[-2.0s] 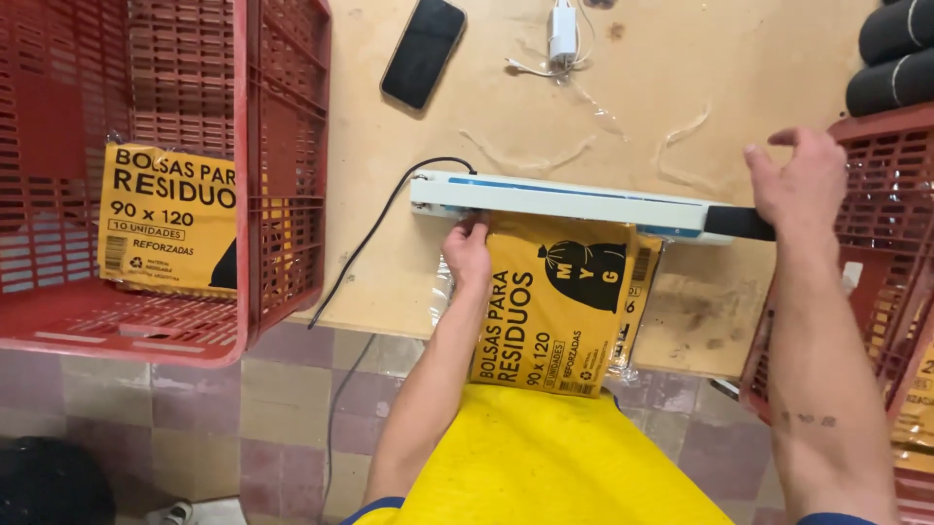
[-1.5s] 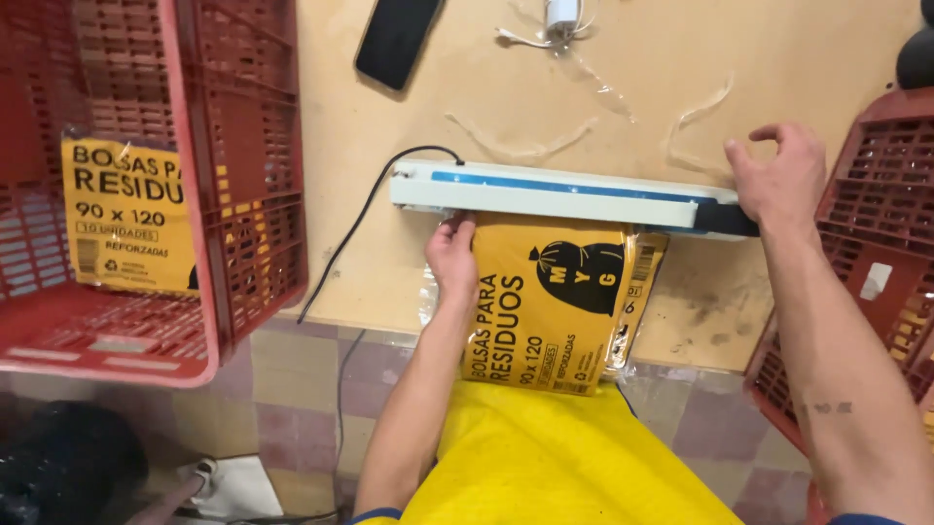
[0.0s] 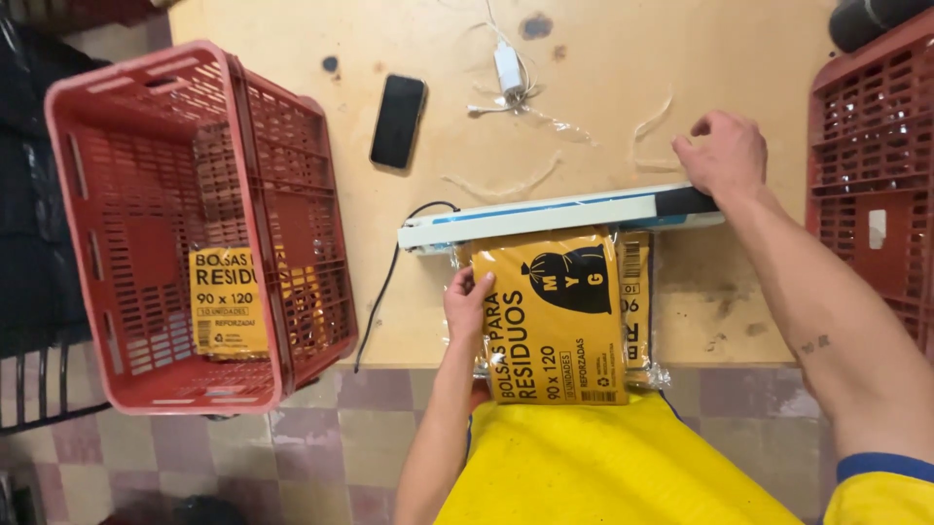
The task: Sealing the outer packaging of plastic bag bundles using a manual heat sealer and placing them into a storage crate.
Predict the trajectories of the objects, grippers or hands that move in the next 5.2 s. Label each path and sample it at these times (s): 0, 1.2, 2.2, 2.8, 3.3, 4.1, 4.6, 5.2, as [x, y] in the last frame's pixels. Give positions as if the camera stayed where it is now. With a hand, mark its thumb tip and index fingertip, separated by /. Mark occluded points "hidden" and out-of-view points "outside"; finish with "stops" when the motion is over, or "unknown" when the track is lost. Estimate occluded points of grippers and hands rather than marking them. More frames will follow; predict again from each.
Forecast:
yellow pack of garbage bags: [552, 316] [475, 388] [202, 280] [270, 300] [235, 304] [221, 307] stops
yellow pack of garbage bags: hidden hidden hidden hidden hidden outside outside [766, 409]
left hand: [495, 276]/[487, 268] [414, 431]/[406, 427] [80, 409]/[47, 340] [190, 344]/[155, 317] [204, 351]/[190, 318] [572, 448]/[560, 398] [564, 502]/[527, 451] outside/[481, 428]
right hand: [677, 139]/[694, 137] [474, 420]/[438, 367] unknown

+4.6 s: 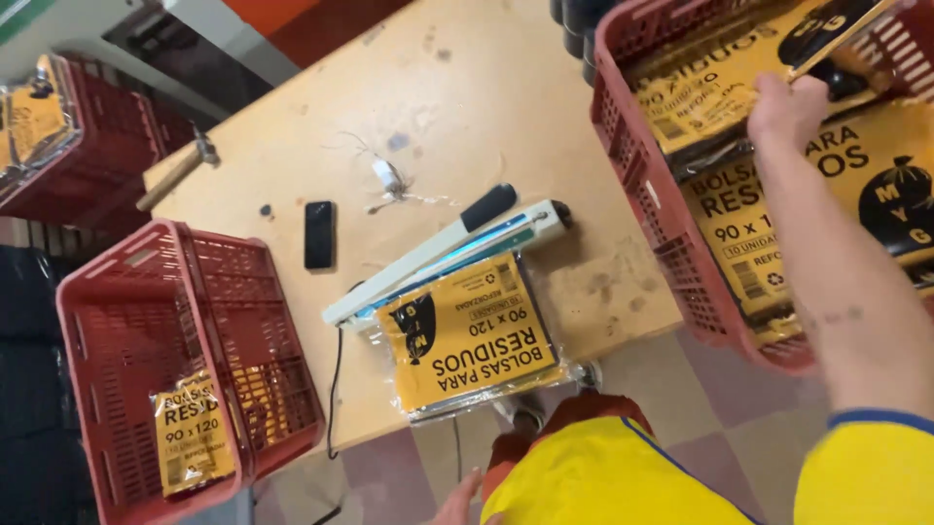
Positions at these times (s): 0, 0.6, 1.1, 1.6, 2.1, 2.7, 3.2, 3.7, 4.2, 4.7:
white heat sealer with black-handled lever: [438, 262] [438, 262] [438, 262] [438, 262] [438, 262] [438, 262] [438, 262] [478, 263] [471, 269] [466, 267]
yellow pack of garbage bags: [752, 66] [627, 347] [405, 479] [456, 372] [465, 354] [470, 348] stops
left hand: [506, 502]/[475, 469] outside/[366, 419] [355, 494]/[356, 470] [382, 355]/[395, 350] [394, 323]/[397, 323] [396, 317]/[399, 318] stops
right hand: [767, 87]/[776, 96] [693, 444]/[668, 396] [469, 440]/[464, 430] [481, 312]/[490, 309] [488, 281]/[496, 280] [497, 268]/[500, 266] [468, 229]/[472, 235] [509, 189]/[540, 171] [507, 190]/[527, 171] [503, 189]/[525, 177]

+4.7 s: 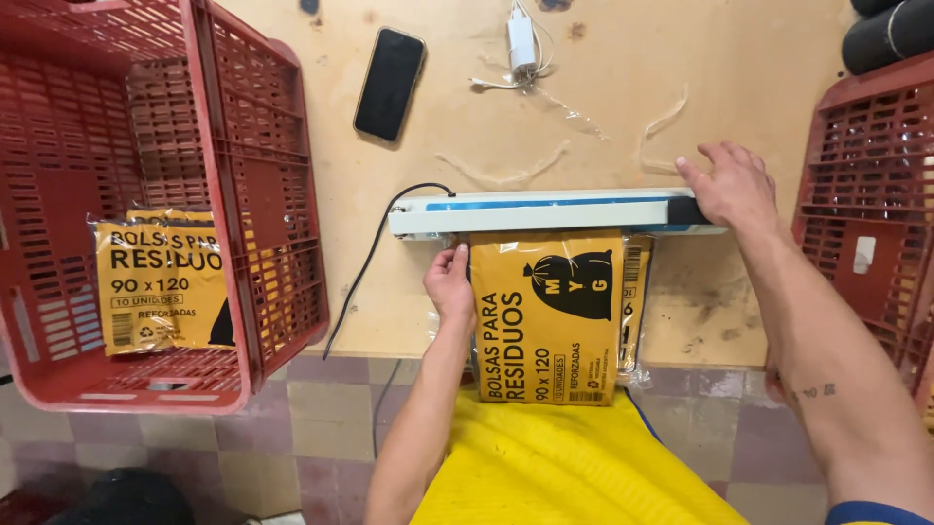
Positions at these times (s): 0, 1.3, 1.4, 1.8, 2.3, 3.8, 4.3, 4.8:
yellow pack of garbage bags: [546, 316] [551, 355] [555, 368] [428, 475] [228, 371] [170, 270] stops
left hand: [463, 247]/[468, 255] [492, 315]/[488, 313] [489, 339]/[486, 338] [402, 509]/[399, 497] [41, 444]/[21, 355] unknown
right hand: [682, 157]/[701, 146] [640, 316]/[652, 283] [612, 341]/[612, 306] [464, 473]/[449, 467] [272, 330]/[249, 273] outside outside outside

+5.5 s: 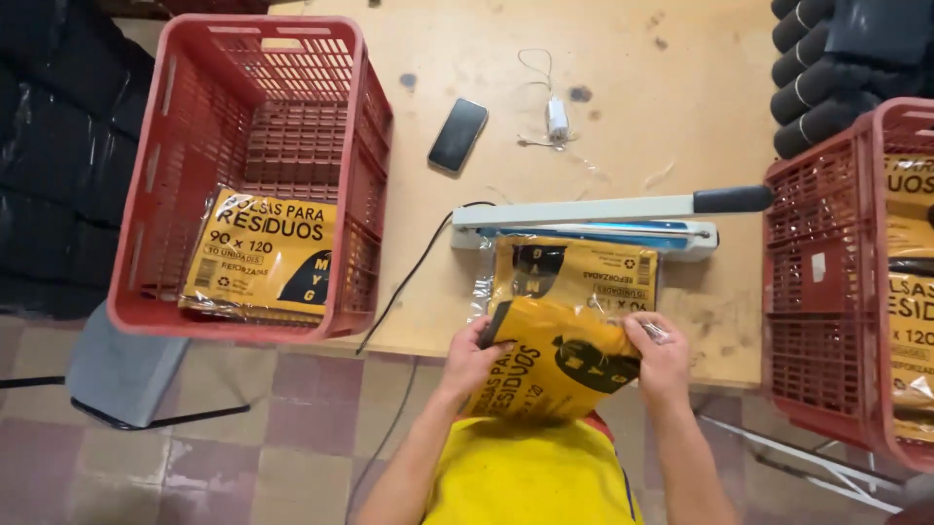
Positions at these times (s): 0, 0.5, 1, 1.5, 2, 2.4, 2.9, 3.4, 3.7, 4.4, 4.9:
yellow pack of garbage bags: [558, 357] [567, 314] [577, 303] [580, 302] [574, 302] [579, 302] [582, 300] [578, 303] [576, 307] [571, 322] [600, 332]
left hand: [516, 347]/[508, 325] [527, 296]/[519, 288] [517, 252]/[515, 255] [518, 249]/[514, 251] [512, 249]/[510, 247] [513, 249]/[517, 248] [515, 247]/[517, 248] [513, 246]/[515, 250] [512, 246]/[513, 251] [517, 249]/[511, 252] [543, 298]/[545, 302]
right hand: [622, 325]/[627, 316] [643, 272]/[663, 264] [633, 249]/[635, 249] [640, 239]/[642, 242] [743, 212]/[746, 218] [707, 195]/[719, 194] [680, 196]/[703, 187] [680, 193]/[699, 187] [681, 192]/[698, 190] [699, 179]/[718, 175] [683, 254]/[690, 234]

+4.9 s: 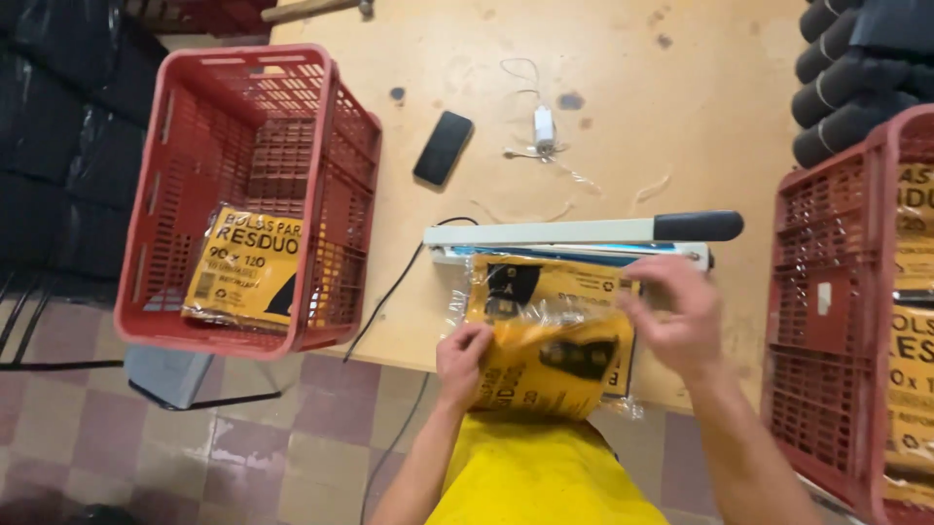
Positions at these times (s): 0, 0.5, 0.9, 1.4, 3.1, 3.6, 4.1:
yellow pack of garbage bags: [552, 365] [451, 371] [373, 332] [283, 227] [247, 248] stops
yellow pack of garbage bags: [915, 219] hidden hidden hidden outside hidden hidden
left hand: [493, 327]/[495, 331] [413, 360]/[413, 361] [196, 351]/[209, 332] [96, 283]/[110, 254] [383, 373]/[372, 358] [474, 399]/[468, 379] [559, 447]/[565, 348]
right hand: [620, 294]/[625, 274] [466, 352]/[461, 350] [455, 335]/[452, 311] [353, 238]/[371, 232] [923, 251]/[933, 275] unknown

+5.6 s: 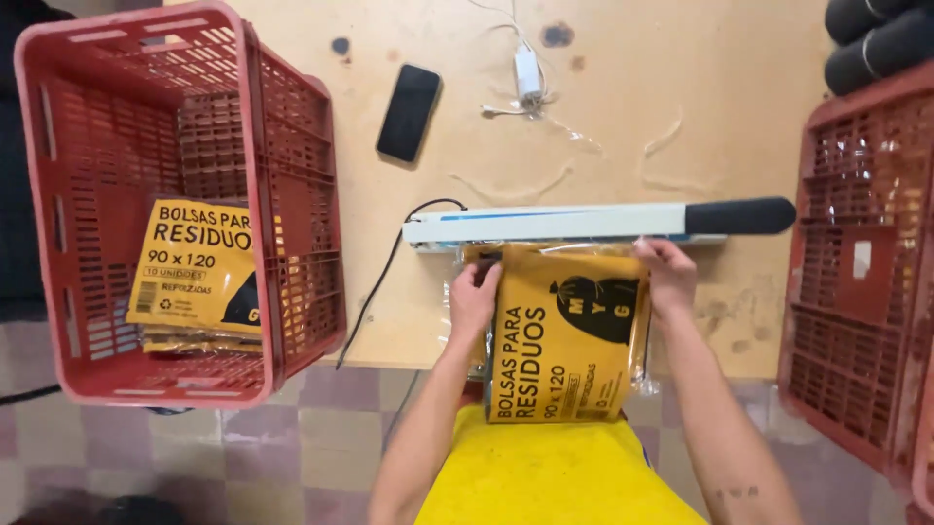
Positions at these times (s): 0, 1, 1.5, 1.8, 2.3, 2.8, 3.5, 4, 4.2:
yellow pack of garbage bags: [565, 335] [562, 331] [561, 325] [561, 324] [560, 324] [557, 331] [558, 376] [428, 463] [411, 314]
left hand: [509, 268]/[504, 269] [481, 251]/[483, 246] [482, 254]/[486, 256] [482, 254]/[485, 255] [481, 252]/[485, 252] [486, 254]/[483, 252] [498, 356]/[501, 356] [256, 494]/[262, 459] [109, 421]/[104, 414]
right hand: [640, 240]/[640, 241] [731, 160]/[774, 134] [681, 171]/[714, 149] [678, 170]/[710, 151] [679, 169]/[705, 157] [676, 176]/[707, 163] [618, 368]/[619, 306] [500, 428]/[495, 381] [461, 313]/[461, 273]

